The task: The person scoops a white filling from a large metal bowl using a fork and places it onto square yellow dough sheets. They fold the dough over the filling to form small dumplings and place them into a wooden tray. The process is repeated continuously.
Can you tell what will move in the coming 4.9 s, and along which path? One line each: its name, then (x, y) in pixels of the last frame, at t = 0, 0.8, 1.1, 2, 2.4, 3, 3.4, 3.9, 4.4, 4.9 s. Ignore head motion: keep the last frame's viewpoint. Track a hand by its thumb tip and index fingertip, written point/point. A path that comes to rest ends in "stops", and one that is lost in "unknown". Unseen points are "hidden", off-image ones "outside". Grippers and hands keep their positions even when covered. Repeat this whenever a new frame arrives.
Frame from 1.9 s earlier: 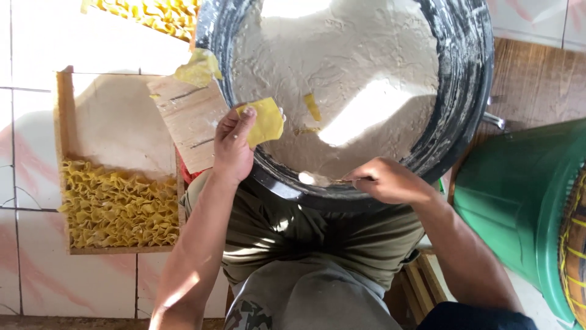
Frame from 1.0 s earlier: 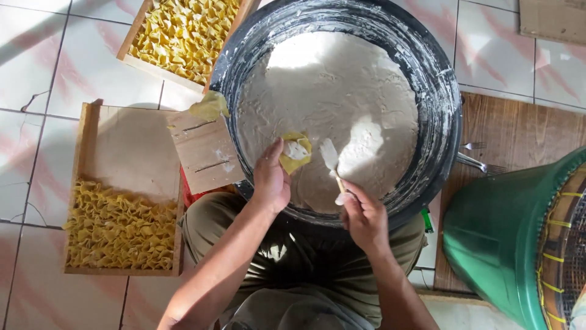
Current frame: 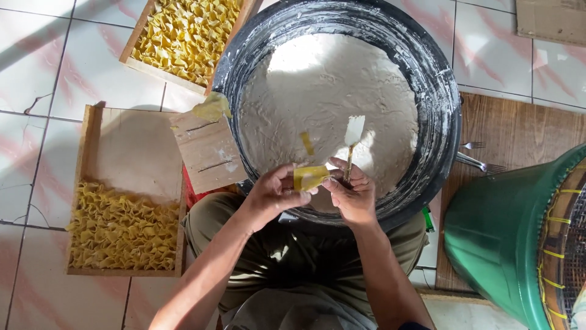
metal fork: (351, 152) (350, 158) (333, 153) (299, 150) (303, 148) (302, 153) (299, 155) (299, 148) (298, 145) (296, 144)
yellow dough wrapper: (310, 178) (315, 185) (307, 185) (111, 179) (160, 193) hidden hidden hidden hidden hidden
left hand: (314, 197)/(312, 170) (312, 186)/(305, 186) (303, 186)/(309, 167) (102, 183)/(106, 177) (159, 191)/(161, 192) (158, 201)/(159, 205) (142, 189)/(144, 181) (219, 163)/(223, 162) (236, 149)/(240, 147) (227, 164)/(231, 159)
right hand: (324, 180)/(331, 163) (320, 184)/(331, 170) (311, 185)/(324, 164) (295, 173)/(301, 164) (297, 170)/(302, 160) (298, 173)/(301, 162) (304, 172)/(298, 163) (305, 164)/(299, 160) stops

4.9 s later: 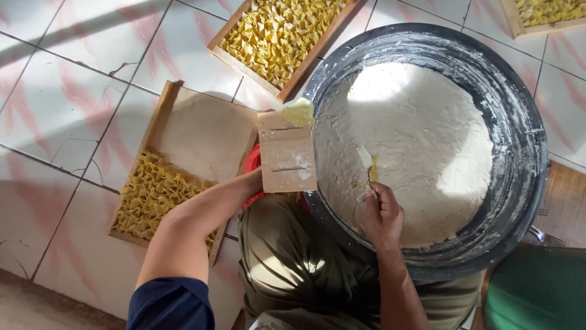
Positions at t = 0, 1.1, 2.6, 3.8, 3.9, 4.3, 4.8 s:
metal fork: (370, 172) (365, 179) (351, 139) (335, 139) (323, 134) (321, 137) (370, 154)
stack of yellow dough sheets: hidden hidden (237, 162) (295, 148) (293, 155) stops
yellow dough wrapper: hidden hidden hidden hidden (295, 150) (251, 154) (337, 184)
left hand: (283, 172)/(287, 168) (258, 196)/(262, 187) (231, 161)/(226, 150) (296, 154)/(289, 153) (289, 157)/(285, 156) (241, 146)/(238, 151) (328, 187)/(318, 186)
right hand: (373, 191)/(371, 185) (372, 196)/(365, 190) (353, 159)/(347, 151) (337, 158)/(330, 152) (325, 154)/(317, 152) (322, 154)/(317, 153) (353, 183)/(360, 181)

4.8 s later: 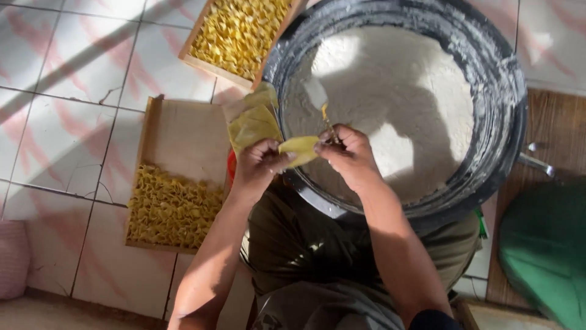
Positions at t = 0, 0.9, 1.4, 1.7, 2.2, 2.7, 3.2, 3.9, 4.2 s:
metal fork: (325, 115) (368, 196) (357, 184) (352, 161) (378, 175) (357, 174) (372, 182) (368, 163) (381, 160)
yellow dough wrapper: (299, 149) (281, 164) (284, 157) (338, 151) (329, 138) (329, 145) (309, 153) (331, 179) (333, 173)
left hand: (290, 154)/(282, 155) (272, 153)/(273, 153) (270, 142)/(276, 142) (315, 150)/(320, 154) (306, 128)/(315, 131) (307, 135)/(315, 136) (298, 140)/(301, 141) (324, 165)/(335, 169) (325, 193)/(321, 167)
right hand: (315, 146)/(322, 142) (390, 207)/(378, 214) (375, 193)/(365, 186) (354, 186)/(357, 166) (383, 198)/(384, 186) (374, 191)/(366, 180) (393, 194)/(376, 183) (351, 179)/(351, 174) (356, 178)/(357, 167)

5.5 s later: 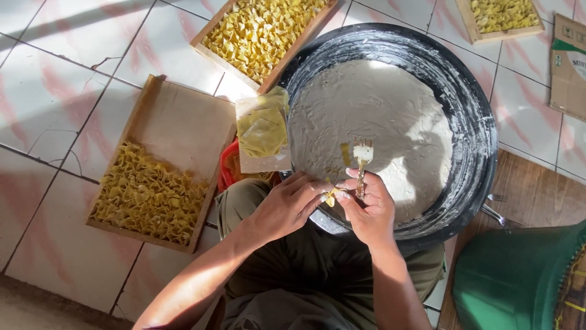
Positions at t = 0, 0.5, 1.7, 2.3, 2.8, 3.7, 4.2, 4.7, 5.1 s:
metal fork: (362, 168) (352, 160) (329, 168) (328, 165) (324, 160) (319, 156) (335, 142) (352, 119) (326, 116)
yellow dough wrapper: (330, 195) (323, 189) (144, 131) hidden hidden hidden hidden hidden hidden
left hand: (324, 195)/(329, 189) (307, 195)/(328, 196) (143, 131)/(148, 134) (129, 135)/(134, 145) (137, 109)/(136, 104) (267, 148)/(268, 150) (265, 148)/(265, 150) (281, 143)/(274, 143) (272, 140)/(271, 144)
right hand: (337, 195)/(351, 173) (329, 189)/(346, 164) (326, 173)/(332, 165) (324, 174)/(331, 166) (322, 174)/(326, 164) (321, 170)/(319, 160) (330, 162)/(325, 152) (343, 138)/(338, 129) (323, 132)/(317, 126)

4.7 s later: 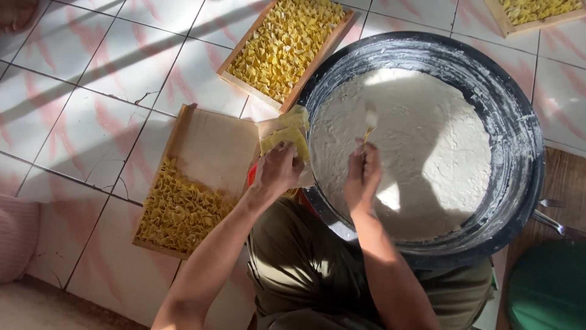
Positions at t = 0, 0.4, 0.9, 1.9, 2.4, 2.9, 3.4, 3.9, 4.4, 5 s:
metal fork: (367, 134) (342, 132) (316, 144) (344, 130) (370, 162) (399, 233) (385, 231) (375, 193) (410, 214) (410, 171)
yellow dough wrapper: hidden hidden (288, 148) (313, 158) (338, 164) (321, 171) (311, 178) (364, 176) (357, 174) (368, 189)
left hand: (300, 161)/(294, 161) (291, 159)/(290, 163) (287, 161)/(288, 165) (310, 163)/(300, 169) (335, 169)/(341, 163) (312, 158)/(313, 159) (301, 166)/(302, 165) (345, 160)/(358, 173) (340, 156)/(349, 160) (368, 214)/(367, 180)
right hand: (360, 153)/(354, 144) (340, 148)/(334, 142) (298, 155)/(300, 157) (327, 154)/(325, 151) (377, 182)/(372, 174) (415, 248)/(404, 248) (405, 235)/(394, 236) (374, 218)/(379, 200) (413, 220)/(410, 215) (386, 192)/(396, 174)

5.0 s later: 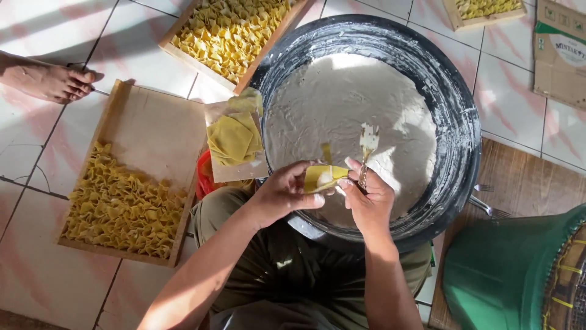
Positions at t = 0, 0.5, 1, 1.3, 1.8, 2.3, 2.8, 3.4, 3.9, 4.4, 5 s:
metal fork: (365, 159) (328, 158) (267, 127) (250, 132) (252, 131) (263, 133) (263, 132) (272, 118) (287, 119) (256, 126) (260, 118)
yellow dough wrapper: (324, 178) (299, 171) (242, 158) (234, 164) (105, 165) (105, 153) hidden hidden hidden hidden hidden
left hand: (323, 205)/(323, 169) (290, 174)/(288, 173) (228, 165)/(223, 147) (219, 173)/(228, 166) (107, 168)/(112, 163) (106, 151)/(111, 149) (114, 147)/(121, 146) (154, 132)/(152, 123) (240, 150)/(239, 152) (237, 149)/(237, 153) (236, 147)/(238, 145)
right hand: (342, 181)/(352, 162) (313, 171)/(310, 168) (249, 161)/(259, 137) (243, 161)/(249, 137) (251, 152)/(254, 135) (257, 154)/(262, 138) (258, 152)/(263, 135) (270, 136)/(267, 128) (287, 133)/(283, 124) (251, 145)/(254, 136) (249, 147)/(256, 134)

